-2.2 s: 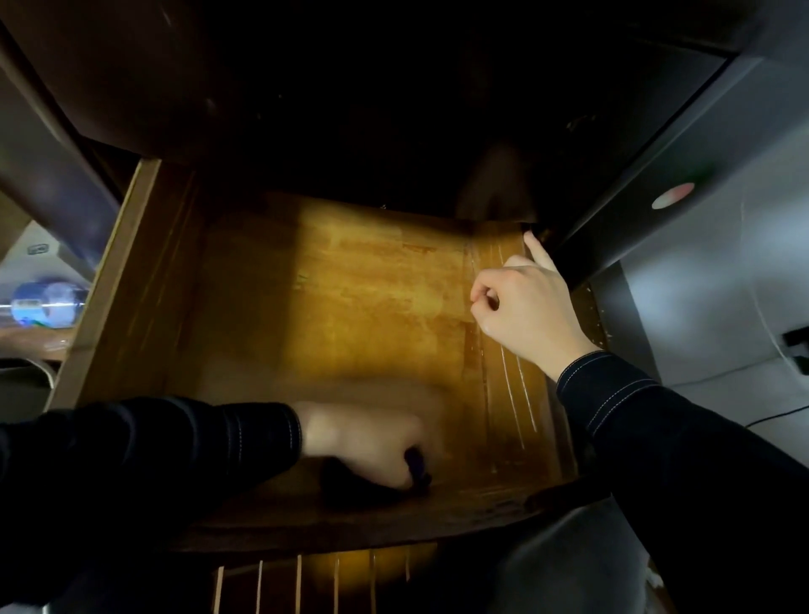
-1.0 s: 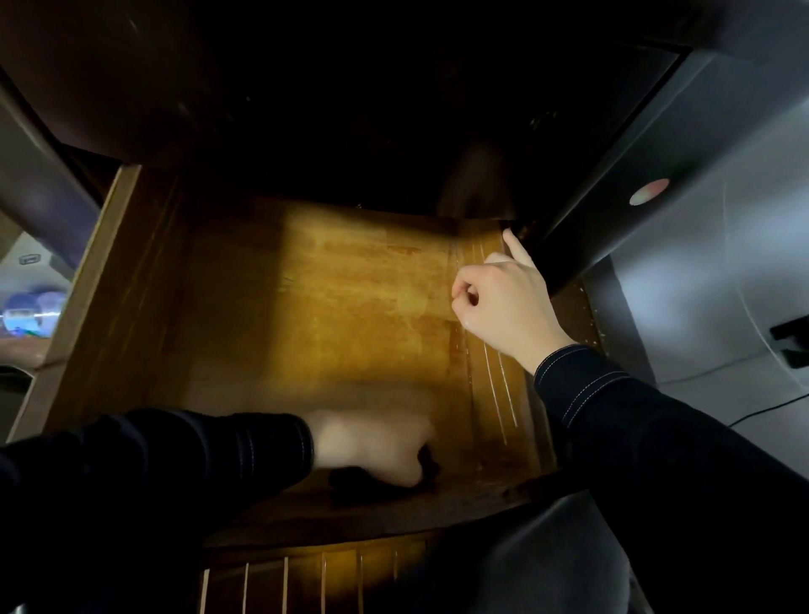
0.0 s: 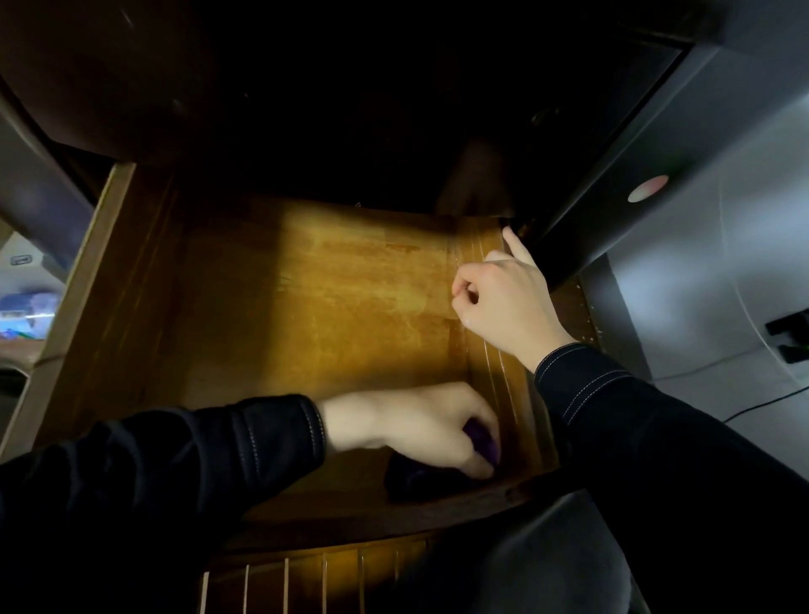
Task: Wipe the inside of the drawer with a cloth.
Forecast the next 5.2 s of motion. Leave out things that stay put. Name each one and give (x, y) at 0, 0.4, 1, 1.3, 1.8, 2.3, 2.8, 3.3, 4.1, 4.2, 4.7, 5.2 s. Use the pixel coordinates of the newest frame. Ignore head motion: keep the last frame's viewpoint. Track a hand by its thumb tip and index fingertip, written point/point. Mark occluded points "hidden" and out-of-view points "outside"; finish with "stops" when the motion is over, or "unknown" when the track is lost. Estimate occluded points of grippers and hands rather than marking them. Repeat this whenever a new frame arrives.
purple cloth: (455, 461) (464, 455) (477, 448) (492, 442) (490, 443) (474, 460) (391, 357) (308, 305) (238, 211) (224, 208) stops
left hand: (488, 466)/(497, 460) (493, 465)/(500, 461) (472, 462)/(500, 448) (488, 458)/(517, 451) (482, 455)/(511, 446) (459, 451)/(485, 450) (407, 336)/(412, 335) (305, 277)/(301, 227) (124, 188)/(134, 186) (121, 188)/(128, 187) (122, 193)/(127, 190) (114, 188)/(123, 181)
right hand: (462, 279)/(460, 295) (463, 279)/(460, 295) (461, 280)/(459, 295) (464, 281)/(462, 295) (462, 280)/(461, 295) (462, 281)/(460, 296) (449, 292)/(450, 295) (298, 260)/(278, 268) (221, 219)/(241, 207) (216, 215)/(226, 208) (224, 205)/(228, 203) (208, 218)/(214, 208)

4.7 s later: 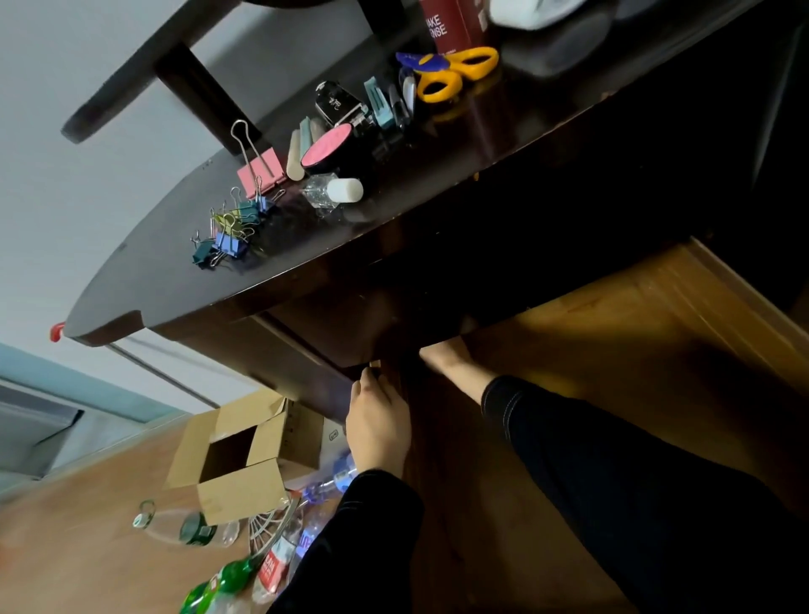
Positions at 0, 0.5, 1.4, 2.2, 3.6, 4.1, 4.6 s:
purple cloth: (432, 351) (432, 351) (404, 351) (410, 359) (407, 366) (413, 364) (403, 364)
left hand: (381, 378)/(381, 373) (377, 377)/(377, 369) (377, 375)/(381, 368) (377, 375)/(380, 366) (372, 384)/(381, 376) stops
right hand: (431, 349)/(434, 347) (426, 363)/(426, 353) (405, 355)/(398, 361) (424, 373)/(418, 376) (418, 381)/(408, 376) (425, 381)/(411, 372) (413, 378)/(398, 371)

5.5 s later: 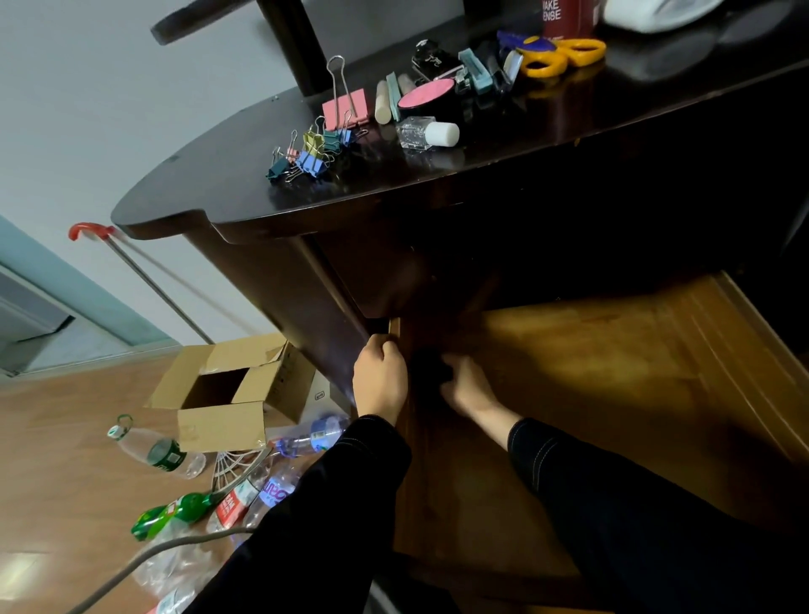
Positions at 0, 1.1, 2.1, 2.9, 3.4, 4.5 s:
purple cloth: (436, 372) (431, 370) (417, 351) (423, 365) (427, 387) (427, 398)
left hand: (384, 344)/(396, 337) (382, 370)/(396, 384) stops
right hand: (443, 386)/(431, 363) (428, 383)/(424, 362) (412, 370)/(408, 360) (417, 386)/(409, 369) (426, 401)/(417, 387) (425, 412)/(418, 397)

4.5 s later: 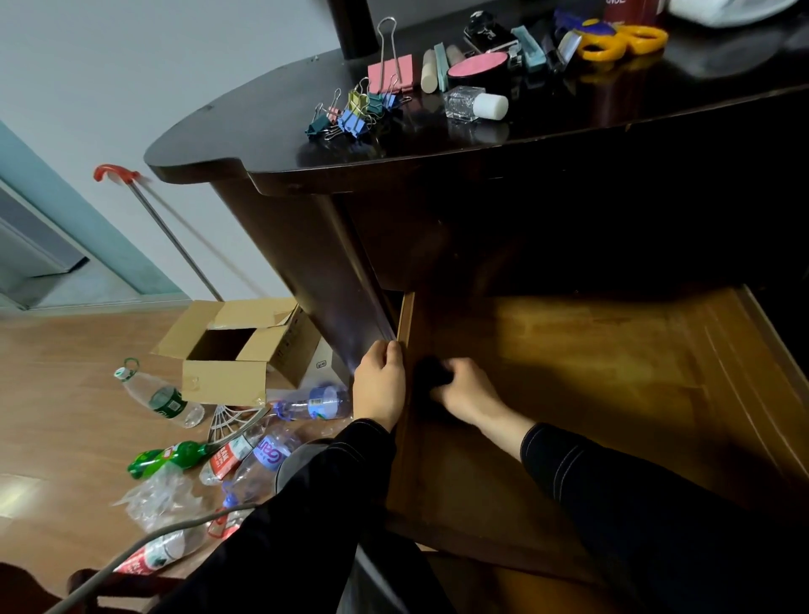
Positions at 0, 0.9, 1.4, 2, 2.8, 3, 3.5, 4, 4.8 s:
purple cloth: (431, 375) (429, 359) (425, 355) (430, 395) (430, 415) (431, 392) (432, 415) stops
left hand: (391, 341)/(403, 358) (386, 342)/(401, 359) (385, 342)/(401, 358) (386, 340)/(402, 355) (386, 341)/(402, 357) (387, 341)/(402, 357) (388, 370)/(392, 369) (385, 369)/(387, 369) (386, 371)/(393, 373)
right hand: (428, 387)/(422, 372) (425, 382)/(423, 375) (417, 375)/(419, 364) (425, 414)/(417, 387) (435, 427)/(415, 405) (431, 406)/(424, 394) (437, 431)/(415, 411) stops

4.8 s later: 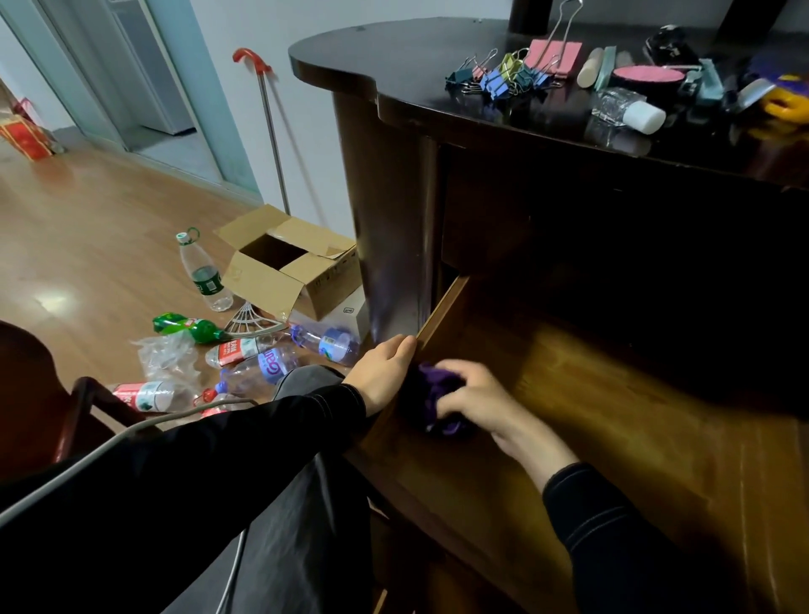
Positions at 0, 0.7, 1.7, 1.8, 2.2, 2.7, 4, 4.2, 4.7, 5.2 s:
purple cloth: (436, 398) (415, 429) (423, 412) (404, 443) (404, 439) (402, 435) (410, 434) (453, 381) (521, 380) (564, 482)
left hand: (412, 334)/(415, 340) (413, 333)/(417, 338) (411, 333)/(416, 340) (411, 331)/(416, 338) (411, 332)/(416, 339) (414, 332)/(421, 345) (411, 332)/(416, 346) (410, 330)/(411, 332) (473, 358)/(468, 318) (559, 456)/(547, 441)
right hand: (433, 412)/(419, 385) (421, 445)/(402, 419) (419, 426)/(411, 393) (413, 458)/(394, 423) (411, 460)/(394, 427) (402, 458)/(392, 425) (391, 444)/(395, 411) (438, 379)/(442, 361) (529, 363)/(519, 351) (657, 471)/(653, 454)

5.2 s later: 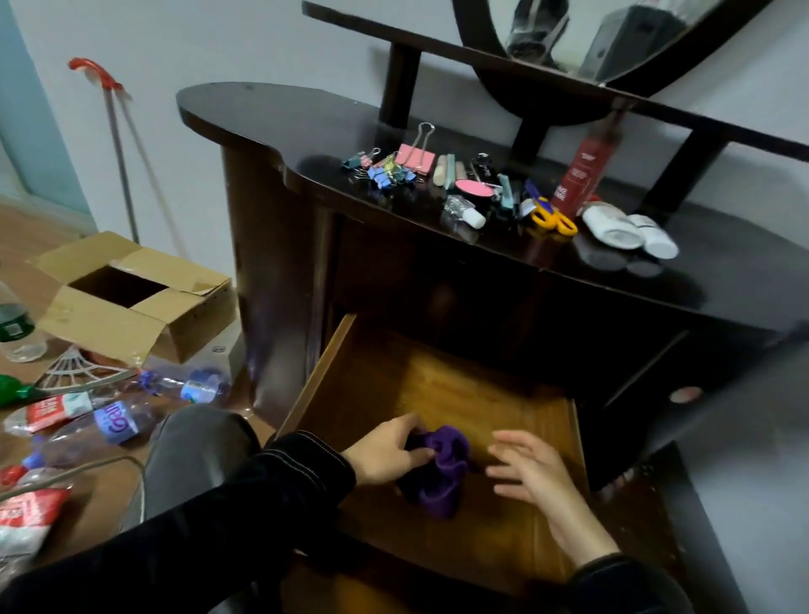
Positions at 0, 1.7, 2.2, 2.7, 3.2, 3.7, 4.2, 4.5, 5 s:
purple cloth: (439, 468) hidden (522, 395) (527, 392) (532, 394) (538, 395) (526, 409) (537, 399) (526, 409)
right hand: (495, 446)/(492, 435) (563, 421)/(567, 402) stops

